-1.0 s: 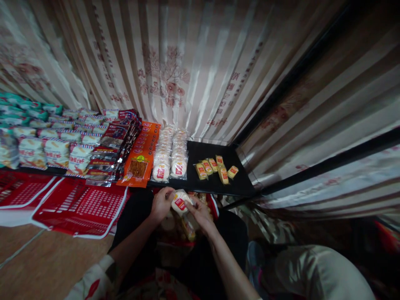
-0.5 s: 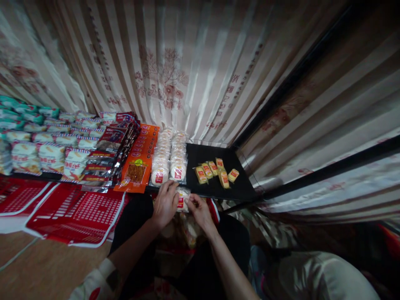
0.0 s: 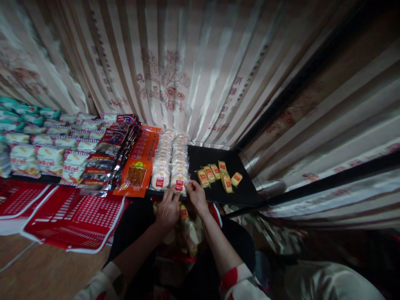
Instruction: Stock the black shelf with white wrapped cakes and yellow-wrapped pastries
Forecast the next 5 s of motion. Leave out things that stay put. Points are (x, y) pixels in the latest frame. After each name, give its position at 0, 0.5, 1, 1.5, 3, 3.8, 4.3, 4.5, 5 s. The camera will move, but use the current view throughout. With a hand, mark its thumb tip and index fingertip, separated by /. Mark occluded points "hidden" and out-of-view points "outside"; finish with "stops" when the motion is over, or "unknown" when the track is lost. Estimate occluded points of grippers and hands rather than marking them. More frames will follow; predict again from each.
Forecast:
white wrapped round cake: hidden hidden hidden hidden (190, 232) (185, 219) (170, 201) (162, 190) (161, 182)
left hand: (176, 202)/(181, 193) (177, 198)/(180, 190) (166, 192)/(163, 178) (162, 183)/(161, 171) (184, 237)/(189, 243) (179, 216)/(179, 211) (161, 201)/(158, 191) (160, 195)/(153, 182) (161, 187)/(155, 175)
right hand: (186, 183)/(186, 184) (184, 186)/(189, 177) (182, 183)/(189, 173) (180, 182)/(185, 172) (195, 242)/(193, 227) (194, 211)/(188, 212) (178, 195)/(176, 199) (171, 183)/(168, 186) (178, 180)/(180, 171)

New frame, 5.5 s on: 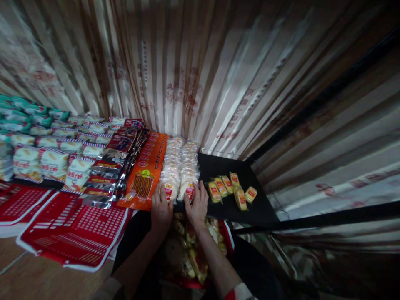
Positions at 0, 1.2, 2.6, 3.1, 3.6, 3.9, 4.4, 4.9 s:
white wrapped round cake: (173, 252) (173, 252) hidden hidden (188, 223) (183, 225) (167, 206) (166, 196)
right hand: (188, 194)/(194, 183) (168, 157)/(170, 154) (172, 269)/(168, 248) (183, 250)/(179, 241) (199, 227)/(193, 218) (194, 227)/(189, 218) (175, 208)/(176, 203) (175, 199)/(176, 195)

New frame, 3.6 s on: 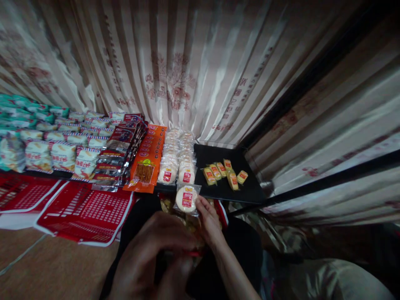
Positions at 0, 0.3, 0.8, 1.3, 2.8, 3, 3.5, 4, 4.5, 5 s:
white wrapped round cake: (187, 198) (182, 199) (168, 186) (166, 178) (168, 174) stops
left hand: (179, 252)/(181, 229) (168, 199)/(164, 197) (162, 186)/(162, 184) (170, 187)/(170, 178) (170, 183)/(171, 176) (170, 182)/(171, 175) (170, 185)/(171, 177) (170, 185)/(171, 176) (170, 183)/(173, 176) (170, 181)/(171, 175)
right hand: (196, 200)/(191, 195) (192, 199)/(187, 195) (175, 188)/(176, 185) (175, 181)/(176, 179) (165, 144)/(167, 139) (164, 142)/(168, 137) (165, 136)/(169, 131) unknown

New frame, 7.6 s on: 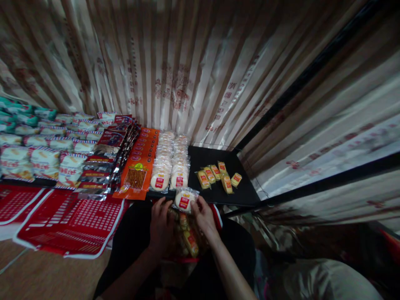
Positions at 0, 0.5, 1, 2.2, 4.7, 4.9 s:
white wrapped round cake: (185, 201) (179, 188) (178, 186) (179, 181) stops
left hand: (170, 212)/(171, 203) (172, 192)/(168, 180) (172, 190)/(168, 180) (175, 186)/(172, 174) unknown
right hand: (192, 202)/(191, 198) (187, 185)/(189, 181) (181, 186)/(186, 177) (183, 176)/(189, 169) unknown

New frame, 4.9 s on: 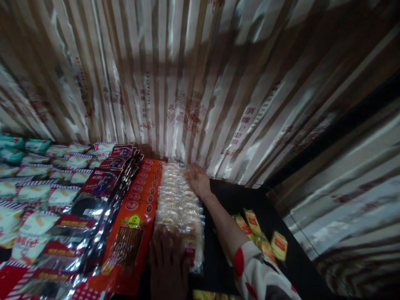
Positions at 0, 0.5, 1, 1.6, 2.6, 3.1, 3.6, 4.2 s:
left hand: (188, 254)/(178, 234) (189, 254)/(177, 234) (183, 258)/(178, 238) (174, 267)/(170, 246) (162, 163)/(172, 166) (164, 163)/(176, 168) unknown
right hand: (188, 170)/(189, 165) (152, 177)/(157, 179) (194, 210)/(187, 198) (205, 274)/(200, 253) unknown

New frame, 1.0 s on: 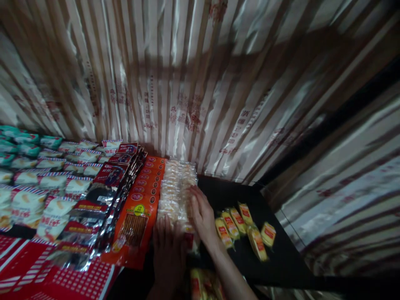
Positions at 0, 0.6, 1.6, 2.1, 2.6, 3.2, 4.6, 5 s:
left hand: (183, 241)/(179, 222) (175, 246)/(172, 227) (165, 160)/(174, 163) (166, 160)/(177, 164) unknown
right hand: (193, 198)/(187, 189) (202, 249)/(197, 235) unknown

